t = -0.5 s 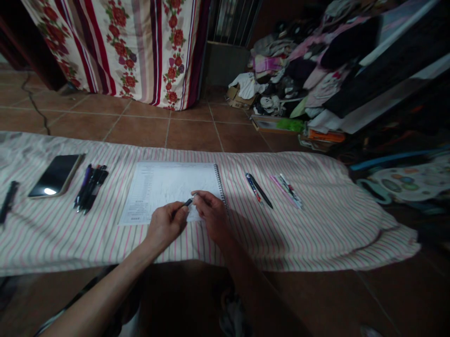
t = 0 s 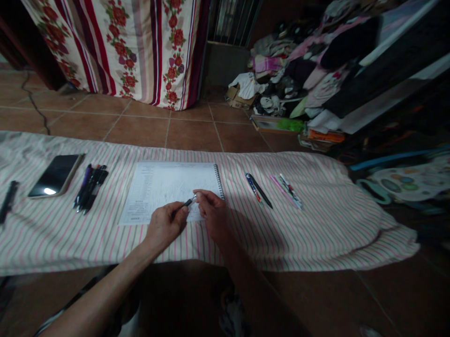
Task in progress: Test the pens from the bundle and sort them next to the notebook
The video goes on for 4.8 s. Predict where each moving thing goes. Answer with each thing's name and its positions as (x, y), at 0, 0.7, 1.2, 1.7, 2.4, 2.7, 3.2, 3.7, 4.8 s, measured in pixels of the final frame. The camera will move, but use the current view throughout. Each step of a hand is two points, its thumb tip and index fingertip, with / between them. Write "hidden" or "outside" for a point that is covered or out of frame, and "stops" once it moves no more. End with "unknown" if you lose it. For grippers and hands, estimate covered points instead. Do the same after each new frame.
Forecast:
clear pen barrel with black end: (184, 206) (180, 205) (175, 201) (176, 202) (176, 202) (176, 203) (176, 202) (180, 204) (179, 208)
small pen tip cone: (195, 197) (200, 194) (200, 192) (205, 191) (209, 192) stops
black pen grip sleeve: (188, 202) (185, 201) (180, 199) (181, 199) (181, 199) (181, 200) (181, 199) (186, 201) (183, 205)
left hand: (187, 209)/(189, 212) (183, 207)/(184, 209) (177, 204)/(177, 204) (177, 205)/(177, 204) (178, 205)/(177, 204) (178, 205)/(177, 205) (179, 205)/(178, 205) (182, 207)/(182, 207) (185, 209)/(186, 205)
right hand: (198, 194)/(194, 192) (204, 190)/(200, 190) (204, 191)/(201, 192) (209, 189)/(209, 191) (214, 194)/(212, 190) (213, 193)/(211, 188) (206, 193)/(202, 189) (194, 196)/(192, 202) (188, 201)/(189, 206)

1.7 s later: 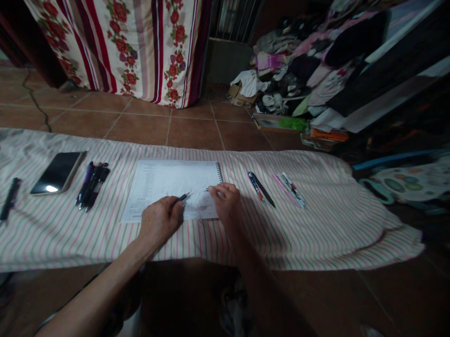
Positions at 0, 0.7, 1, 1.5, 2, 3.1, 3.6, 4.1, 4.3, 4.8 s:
clear pen barrel with black end: (178, 200) (178, 200) (178, 201) (179, 200) (182, 202) (181, 206) (182, 206) (185, 204) stops
black pen grip sleeve: (183, 198) (183, 197) (183, 198) (183, 198) (188, 200) (185, 203) (187, 202) (190, 200) (192, 199) (198, 194)
left hand: (179, 203)/(179, 203) (180, 203)/(179, 203) (180, 203)/(179, 203) (181, 203)/(180, 203) (184, 205)/(184, 206) (187, 207)/(188, 204) (188, 207)/(191, 208) stops
right hand: (211, 187)/(211, 189) (216, 192)/(214, 188) (215, 192)/(213, 187) (208, 191)/(204, 188) (197, 195)/(194, 200) (190, 200)/(192, 204) (192, 199)/(190, 200) (195, 198)/(191, 194) (195, 197)/(192, 191) (203, 191)/(201, 187)

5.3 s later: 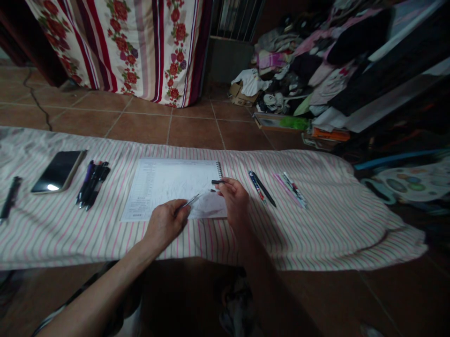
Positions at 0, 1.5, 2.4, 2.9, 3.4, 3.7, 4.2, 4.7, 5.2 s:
thin pen ink refill: (197, 197) (196, 195) (206, 191) (225, 180) (201, 183) (196, 185) stops
right hand: (220, 184)/(221, 179) (198, 192)/(196, 198) (222, 181)/(219, 187) (239, 177)/(235, 179) (212, 187)/(211, 185) (209, 193)/(205, 192) (208, 194)/(205, 194) (198, 196)/(195, 196) (201, 193)/(201, 198)

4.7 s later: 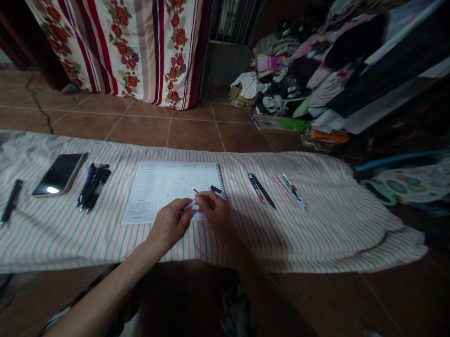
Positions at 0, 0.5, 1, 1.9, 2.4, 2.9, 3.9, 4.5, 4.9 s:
clear pen barrel with black end: (188, 206) (189, 206) (188, 204) (188, 205) (188, 205) (188, 205) (177, 193) (173, 210) (172, 196)
left hand: (192, 210)/(194, 205) (187, 210)/(190, 207) (185, 208)/(188, 205) (185, 209)/(188, 207) (185, 209)/(187, 208) (185, 208)/(187, 208) (179, 198)/(181, 201) (181, 217)/(180, 215) (174, 198)/(179, 194)
right hand: (198, 199)/(195, 198) (201, 195)/(201, 201) (200, 196)/(198, 194) (200, 197)/(199, 200) (199, 197)/(198, 199) (199, 198)/(198, 199) (213, 192)/(211, 192) (205, 196)/(203, 194) (201, 192)/(199, 190)

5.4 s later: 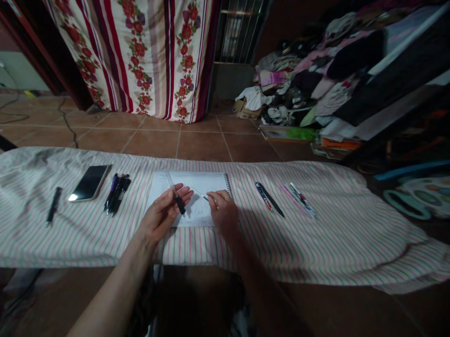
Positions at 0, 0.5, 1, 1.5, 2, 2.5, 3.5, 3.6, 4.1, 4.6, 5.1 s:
clear pen barrel with black end: (175, 193) (171, 192) (169, 192) (173, 194) (180, 197) (188, 200) (197, 206) stops
thin pen ink refill: (203, 197) (202, 195) (203, 196) (201, 194) (200, 196) (223, 187) (235, 187) (235, 187) (229, 189) (221, 193) (210, 201)
left hand: (176, 191)/(181, 187) (173, 194)/(179, 189) (171, 193)/(175, 188) (175, 194)/(179, 190) (182, 197)/(185, 194) (192, 201)/(192, 201) (199, 209)/(199, 209) (198, 208)/(199, 209) (197, 210)/(199, 210) (199, 211)/(201, 210) (202, 212)/(204, 206)
right hand: (210, 197)/(206, 195) (207, 200)/(204, 195) (206, 200)/(204, 193) (209, 202)/(201, 195) (203, 201)/(198, 197) (222, 190)/(218, 188) (237, 188)/(232, 189) (237, 187)/(232, 189) (229, 190)/(228, 187) (222, 193)/(222, 193) (215, 198)/(211, 198)

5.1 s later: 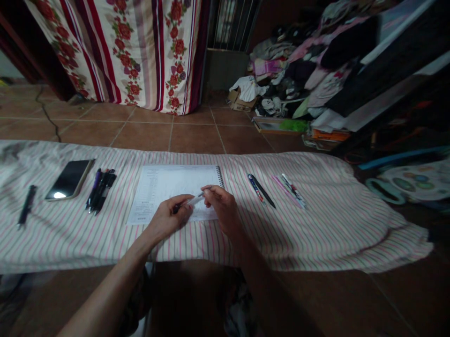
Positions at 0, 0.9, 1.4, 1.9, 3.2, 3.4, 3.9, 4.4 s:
thin pen ink refill: (200, 195) (188, 200) stops
left hand: (193, 206)/(195, 200) (187, 206)/(187, 206) (186, 205)/(189, 208) (186, 207)/(188, 210) stops
right hand: (205, 191)/(202, 192) (190, 203)/(181, 203) (192, 201)/(186, 199) (193, 200)/(189, 200) (217, 194)/(215, 191) (215, 194)/(213, 192) (214, 193)/(212, 192) (210, 192)/(207, 191)

